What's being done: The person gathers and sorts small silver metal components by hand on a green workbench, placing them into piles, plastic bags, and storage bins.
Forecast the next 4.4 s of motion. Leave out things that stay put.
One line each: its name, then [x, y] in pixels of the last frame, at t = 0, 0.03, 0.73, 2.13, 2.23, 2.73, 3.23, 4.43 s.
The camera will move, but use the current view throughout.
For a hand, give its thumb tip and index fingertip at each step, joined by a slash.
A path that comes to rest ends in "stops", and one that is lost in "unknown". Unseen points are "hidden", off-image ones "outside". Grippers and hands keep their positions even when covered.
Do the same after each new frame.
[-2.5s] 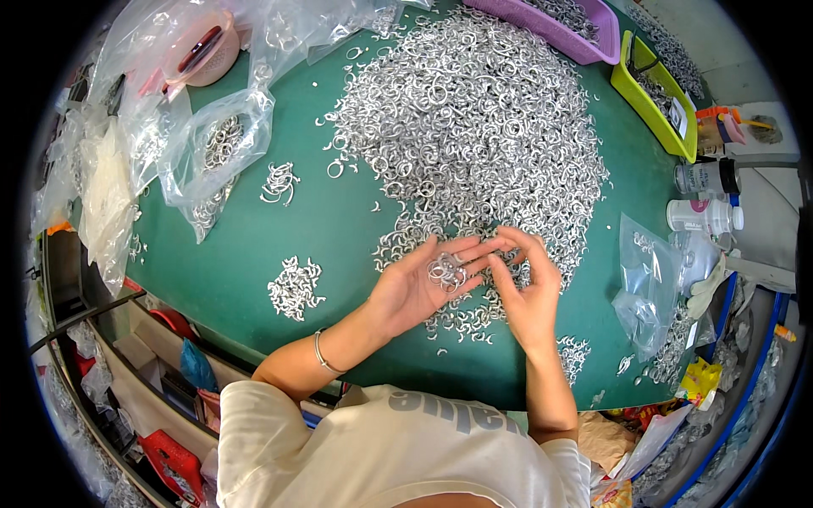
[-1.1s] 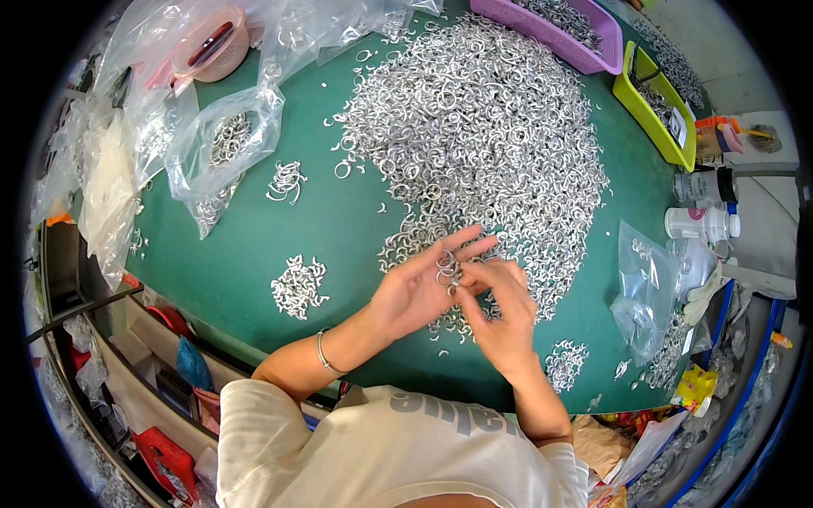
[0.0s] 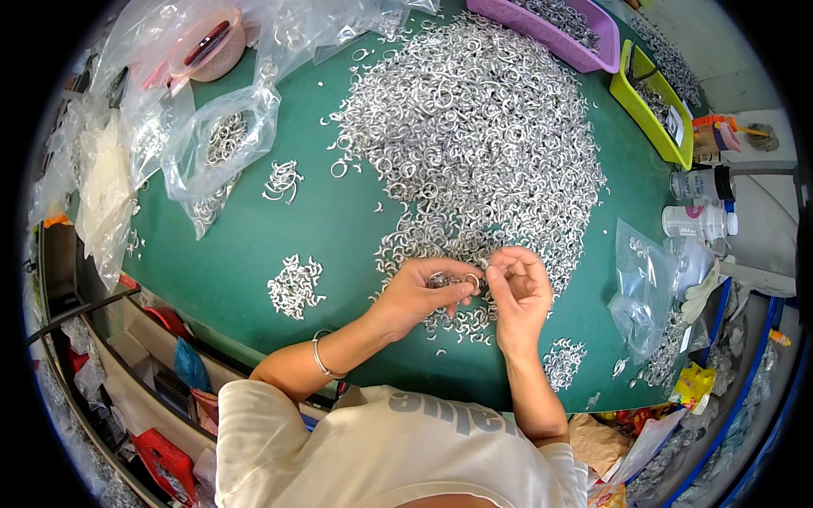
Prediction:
small silver ring: hidden hidden hidden [497, 229] [476, 248] hidden hidden hidden
left hand: [466, 287]/[476, 271] [468, 287]/[477, 272] [429, 235]/[470, 228] [445, 258]/[468, 253] [446, 255]/[470, 254] [455, 266]/[466, 240] [446, 253]/[465, 244] [449, 263]/[470, 266]
right hand: [486, 270]/[501, 246] [488, 269]/[505, 245] [460, 289]/[466, 269] [495, 234]/[507, 205] [482, 255]/[490, 225] [487, 217]/[501, 196] [500, 247]/[512, 221] [493, 225]/[524, 186]

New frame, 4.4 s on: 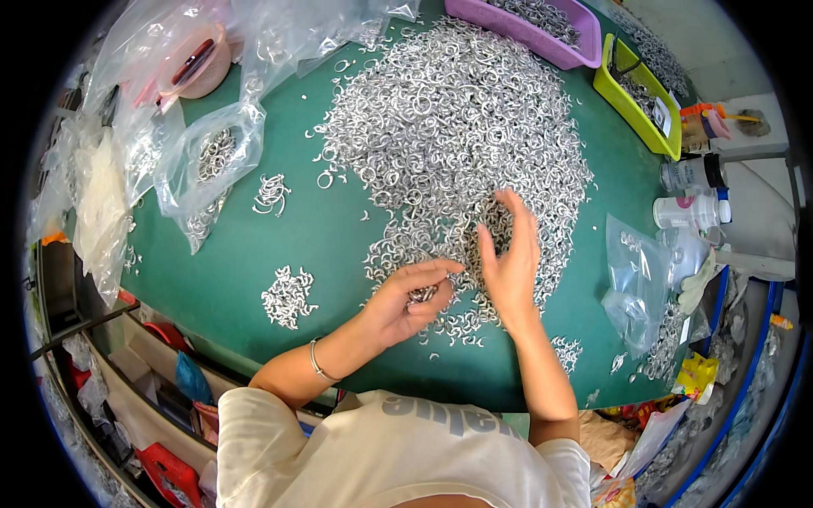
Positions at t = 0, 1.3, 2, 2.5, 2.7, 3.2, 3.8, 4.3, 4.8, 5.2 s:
handful of silver metal rings: [422, 293] [415, 291] [416, 292] [417, 292] [419, 293] [418, 291] [417, 288] [418, 290] [417, 306] [414, 333]
left hand: [438, 268]/[458, 270] [428, 254]/[445, 276] [430, 255]/[446, 275] [431, 256]/[447, 276] [433, 256]/[449, 277] [433, 256]/[451, 275] [430, 250]/[448, 267] [433, 252]/[450, 272] [439, 274]/[460, 284] [432, 316]/[450, 311]
right hand: [481, 228]/[510, 188] [458, 168]/[500, 116] [446, 182]/[479, 135] [444, 195]/[476, 148] [443, 195]/[476, 147] [455, 236]/[463, 196] [454, 246]/[480, 195] [469, 300]/[478, 268] [450, 295]/[469, 246] [455, 328]/[454, 296]

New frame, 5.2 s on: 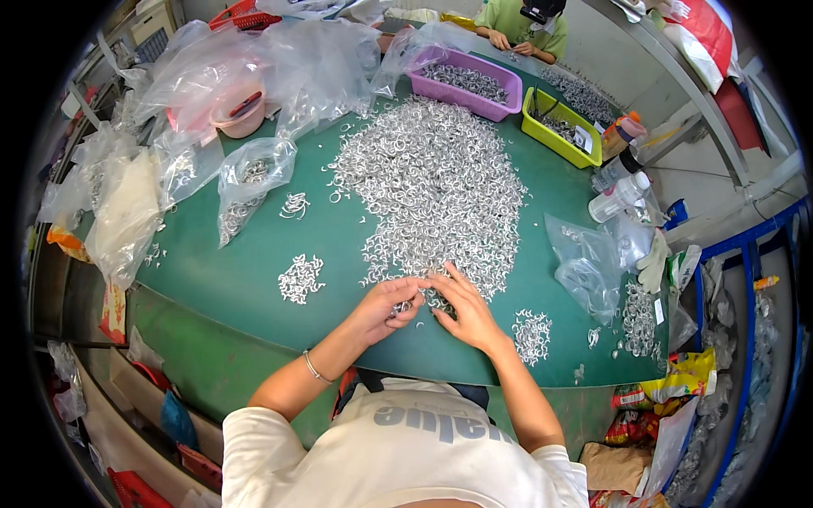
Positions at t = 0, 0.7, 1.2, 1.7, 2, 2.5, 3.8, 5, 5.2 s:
handful of silver metal rings: [401, 306] hidden hidden [407, 292] [412, 299] hidden [402, 289] [412, 308] [408, 299]
left hand: [415, 287]/[428, 286] [409, 307]/[420, 307] [424, 290]/[422, 277] [421, 267]/[422, 277] [422, 275]/[420, 286] [437, 290]/[433, 274] [410, 261]/[420, 267] [424, 280]/[432, 282] [402, 254]/[402, 244]
right hand: [435, 311]/[431, 280] [440, 280]/[443, 261] [464, 279]/[467, 267] [458, 280]/[463, 253] [465, 282]/[467, 259] [481, 281]/[484, 264] [444, 291]/[443, 281] [429, 254]/[431, 234] [441, 253]/[442, 233]

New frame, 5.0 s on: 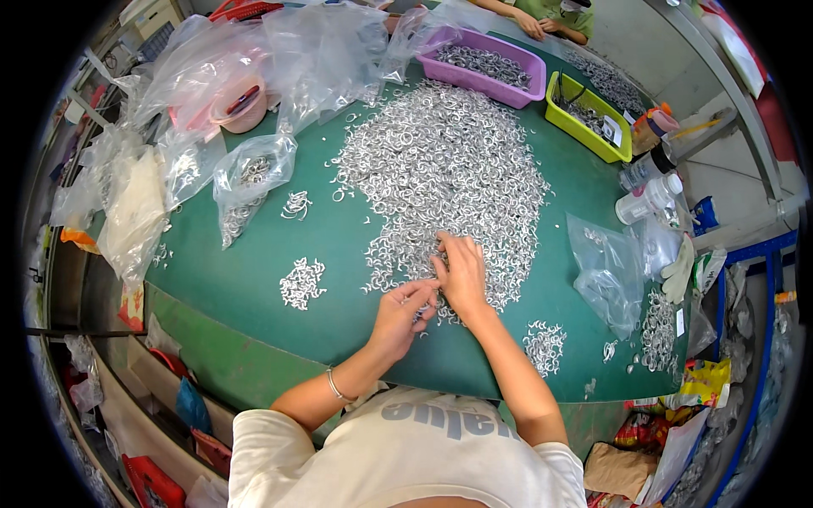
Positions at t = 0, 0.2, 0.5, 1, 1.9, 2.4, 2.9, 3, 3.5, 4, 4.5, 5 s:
handful of silver metal rings: [417, 316] [412, 307] [405, 293] [392, 268] [416, 284] [412, 286] [416, 285] [415, 286] [417, 289] [420, 297] [421, 288] [413, 285]
small silver ring: hidden hidden hidden hidden [434, 267] [454, 255] [455, 256] [453, 256] [451, 260] [449, 264] [436, 261] hidden
left hand: [430, 288]/[439, 288] [409, 256]/[409, 246] [420, 234]/[418, 226] [391, 247]/[392, 254] [428, 250]/[444, 259] [425, 261]/[440, 257] [432, 283]/[440, 251] [431, 282]/[440, 252] [425, 269]/[442, 259] [428, 273]/[437, 264] [429, 258]/[445, 263] [427, 275]/[432, 262]
right hand: [438, 257]/[441, 235] [452, 255]/[452, 235] [441, 254]/[440, 236] [437, 254]/[439, 235] [435, 267]/[436, 247] [459, 255]/[456, 243] [460, 254]/[458, 240] [458, 253]/[457, 241] [457, 258]/[454, 246] [455, 261]/[454, 249] [447, 262]/[450, 240] [465, 241]/[466, 224]

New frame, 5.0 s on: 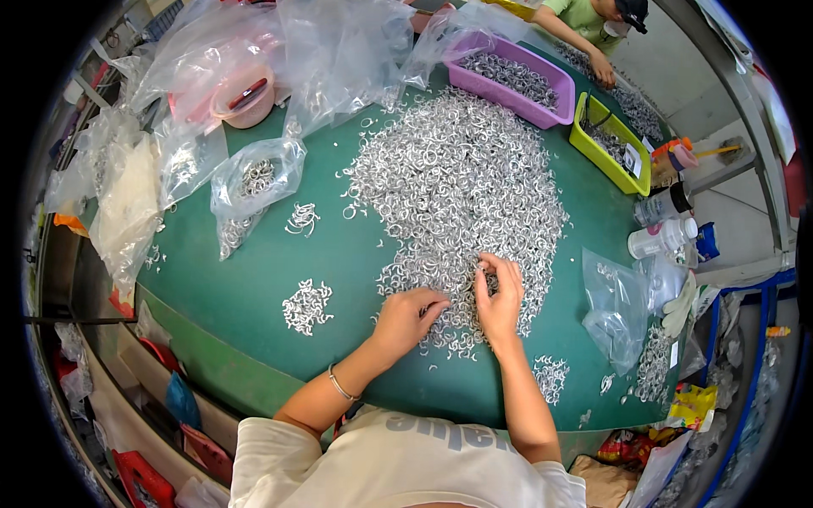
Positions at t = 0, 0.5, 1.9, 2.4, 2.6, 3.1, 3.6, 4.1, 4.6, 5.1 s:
small silver ring: hidden hidden [442, 257] [458, 255] [467, 269] [464, 289] hidden hidden hidden hidden
left hand: [440, 304]/[445, 290] [431, 283]/[444, 284] [439, 289]/[440, 316] [438, 291]/[438, 319] [437, 291]/[440, 318] [437, 287]/[455, 302] [448, 301]/[456, 317] [446, 303]/[456, 314] [444, 302]/[456, 311] [438, 290]/[456, 298]
right hand: [481, 271]/[484, 254] [479, 277]/[486, 248] [444, 265]/[441, 244] [461, 261]/[462, 245] [470, 264]/[469, 252] [468, 288]/[468, 271] [441, 276]/[434, 254] [436, 273]/[433, 252] [470, 261]/[468, 250] [465, 269]/[469, 248]

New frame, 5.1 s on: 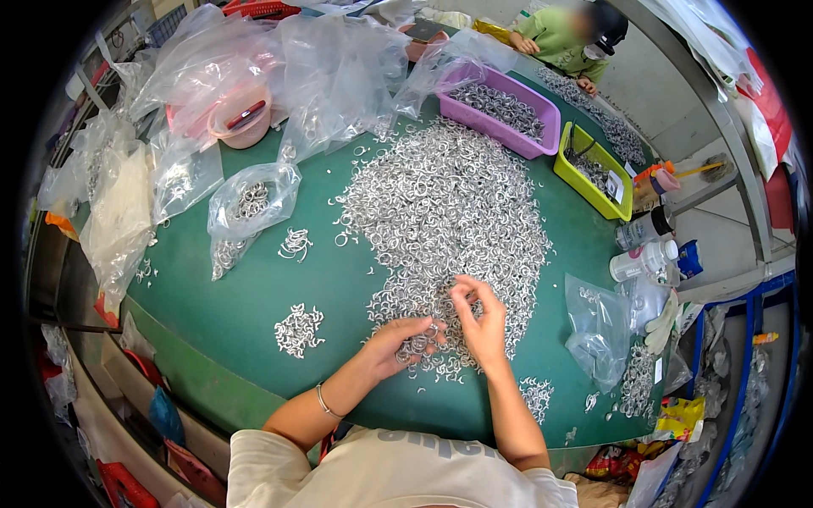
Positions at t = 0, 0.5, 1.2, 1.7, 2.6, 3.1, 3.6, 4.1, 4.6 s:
small silver ring: [451, 291] [438, 330] hidden hidden hidden hidden hidden hidden hidden
small silver ring: hidden hidden [427, 261] [460, 258] hidden hidden hidden hidden hidden
left hand: [426, 316]/[443, 324] [432, 327]/[443, 334] [425, 324]/[437, 337] [422, 330]/[431, 344] [415, 321]/[439, 328] [420, 342]/[431, 340] [420, 344]/[429, 341] [425, 331]/[437, 328] [422, 316]/[432, 309]
right hand: [453, 297]/[457, 277] [447, 316]/[445, 288] [424, 273]/[427, 251] [461, 267]/[463, 248] [438, 345]/[431, 316] [492, 244]/[495, 238] [486, 251]/[490, 239] [491, 251]/[488, 239] [478, 262]/[476, 253]

